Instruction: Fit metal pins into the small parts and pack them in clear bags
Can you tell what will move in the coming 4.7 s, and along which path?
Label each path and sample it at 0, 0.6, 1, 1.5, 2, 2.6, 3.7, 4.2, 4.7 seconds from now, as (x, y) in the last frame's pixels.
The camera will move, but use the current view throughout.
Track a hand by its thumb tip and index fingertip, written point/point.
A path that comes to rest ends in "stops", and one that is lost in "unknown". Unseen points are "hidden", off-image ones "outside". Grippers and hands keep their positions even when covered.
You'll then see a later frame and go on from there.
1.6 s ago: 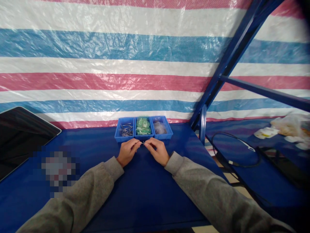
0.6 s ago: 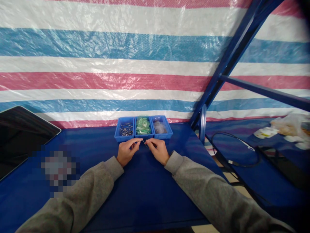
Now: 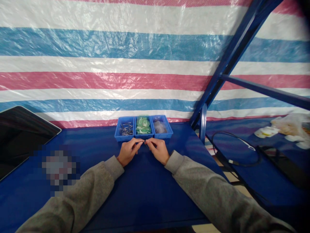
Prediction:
small bunch of dark metal pins: (144, 142) (145, 143) (144, 143) (144, 143) (142, 143) (133, 143) (144, 143) stops
left hand: (141, 144)/(143, 141) (143, 146)/(145, 144) (140, 144)/(144, 141) (142, 144)/(143, 141) (138, 142)/(136, 148) (134, 131)/(132, 131) (133, 145)/(133, 144) (140, 144)/(139, 144) (141, 143)/(144, 142)
right hand: (148, 142)/(145, 146) (148, 141)/(145, 145) (148, 142)/(145, 145) (148, 143)/(147, 150) (148, 143)/(147, 152) (147, 143)/(147, 153) (147, 146)/(147, 146) (146, 146)/(148, 147) (147, 142)/(145, 143)

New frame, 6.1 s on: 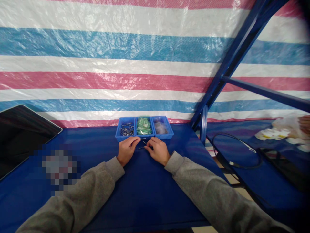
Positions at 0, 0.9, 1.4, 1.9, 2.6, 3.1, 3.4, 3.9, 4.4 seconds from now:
left hand: (140, 141)/(141, 140) (143, 144)/(143, 144) (143, 145)/(144, 146) (143, 145)/(144, 145) (142, 144)/(143, 142) (144, 145)/(142, 144) (144, 146)/(143, 145) (142, 143)/(142, 143) (142, 144)/(143, 143)
right hand: (146, 147)/(148, 148) (149, 143)/(147, 147) (148, 143)/(149, 150) (148, 144)/(148, 148) (149, 143)/(149, 150) (150, 142)/(147, 143) (148, 144)/(146, 145) stops

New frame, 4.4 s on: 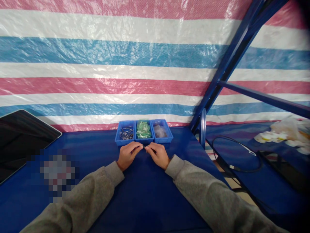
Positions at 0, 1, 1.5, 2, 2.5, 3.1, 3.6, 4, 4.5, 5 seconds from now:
left hand: (141, 148)/(143, 147) (141, 148)/(145, 145) (142, 148)/(143, 145) (140, 146)/(141, 146) (141, 148)/(142, 146) (141, 148)/(144, 144) (142, 148)/(142, 144) (141, 147)/(142, 148) (140, 148)/(142, 146) (129, 135)/(128, 131)
right hand: (147, 148)/(147, 154) (151, 145)/(150, 151) (145, 150)/(143, 150) (147, 148)/(145, 147) (147, 147)/(146, 152) (151, 144)/(147, 146) (147, 149)/(145, 150) (148, 148)/(145, 148) (147, 149)/(147, 155) (148, 146)/(148, 151)

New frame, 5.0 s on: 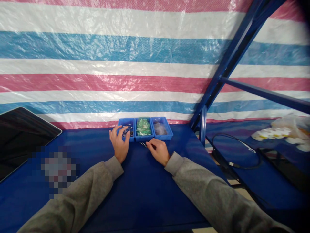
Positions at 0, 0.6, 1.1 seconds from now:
left hand: (128, 132)/(128, 128) (138, 142)/(141, 142) (143, 145)/(143, 142)

